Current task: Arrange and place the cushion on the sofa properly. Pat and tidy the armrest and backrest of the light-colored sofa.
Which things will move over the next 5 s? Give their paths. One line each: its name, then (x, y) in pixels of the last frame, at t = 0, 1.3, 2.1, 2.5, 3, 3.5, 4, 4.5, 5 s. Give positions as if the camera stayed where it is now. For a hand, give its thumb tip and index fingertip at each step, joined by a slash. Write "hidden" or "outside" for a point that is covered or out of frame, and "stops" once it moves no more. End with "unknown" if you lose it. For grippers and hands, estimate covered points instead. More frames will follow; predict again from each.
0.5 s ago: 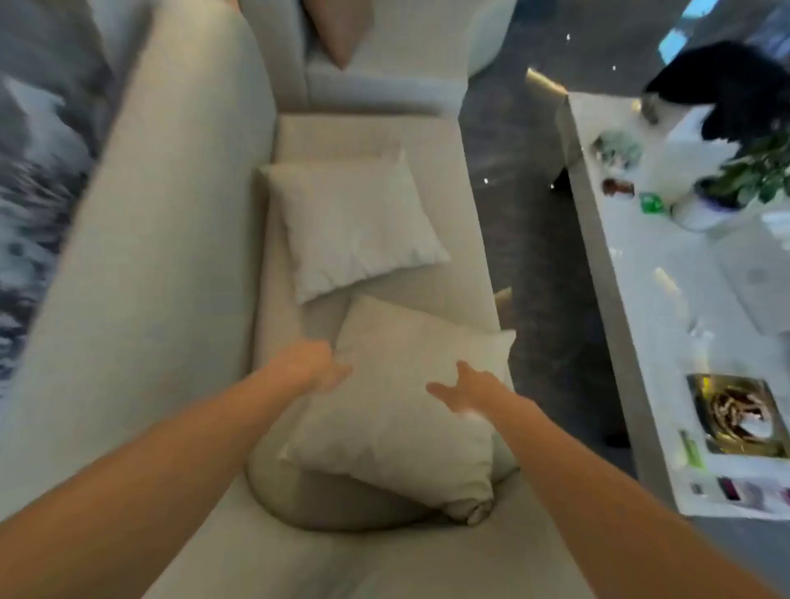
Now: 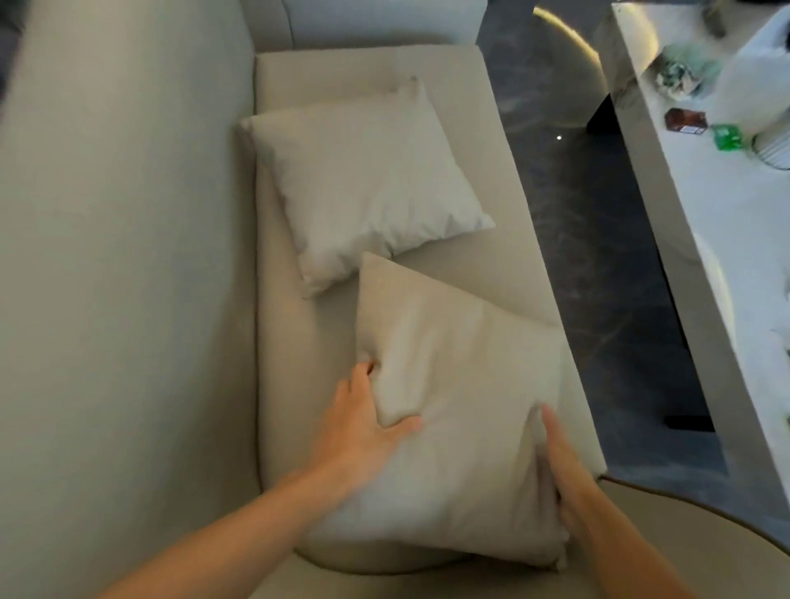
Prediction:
light beige square cushion: (451, 414) (246, 450) stops
light beige square cushion: (364, 183) (361, 194) (240, 87) (206, 76) (231, 88) stops
light-colored curved sofa: (296, 346) (296, 346) (296, 346) (296, 346) (388, 527) outside outside (292, 512) (243, 363)
left hand: (425, 417)/(370, 357) (353, 193)/(314, 154) (226, 109)/(210, 44) (166, 219)/(167, 146) outside outside outside outside/(2, 554) (8, 486)/outside
right hand: (536, 403)/(549, 412) (390, 164)/(423, 151) (285, 121)/(295, 159) (202, 236)/(210, 226) outside outside outside outside outside/(163, 538)

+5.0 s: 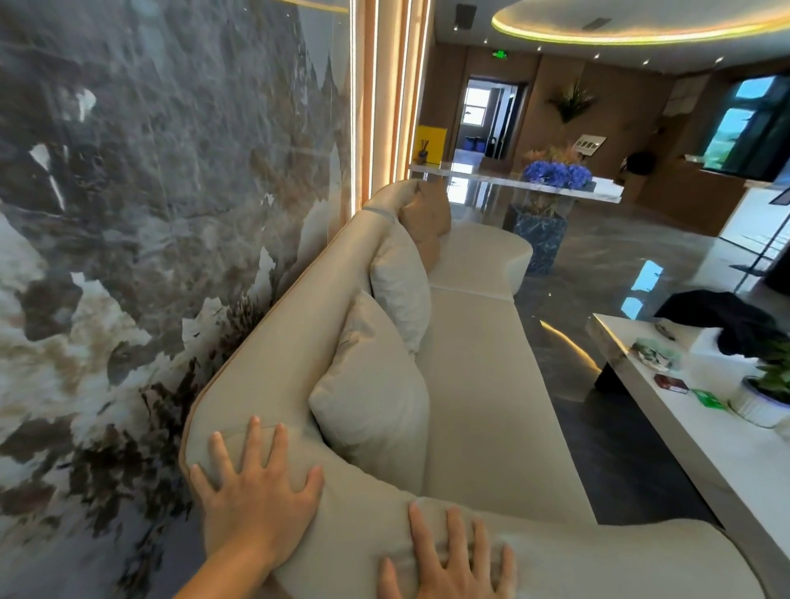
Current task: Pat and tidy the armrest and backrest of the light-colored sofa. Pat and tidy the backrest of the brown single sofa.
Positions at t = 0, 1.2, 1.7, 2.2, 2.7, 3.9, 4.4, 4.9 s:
light-colored curved sofa: (451, 420) outside stops

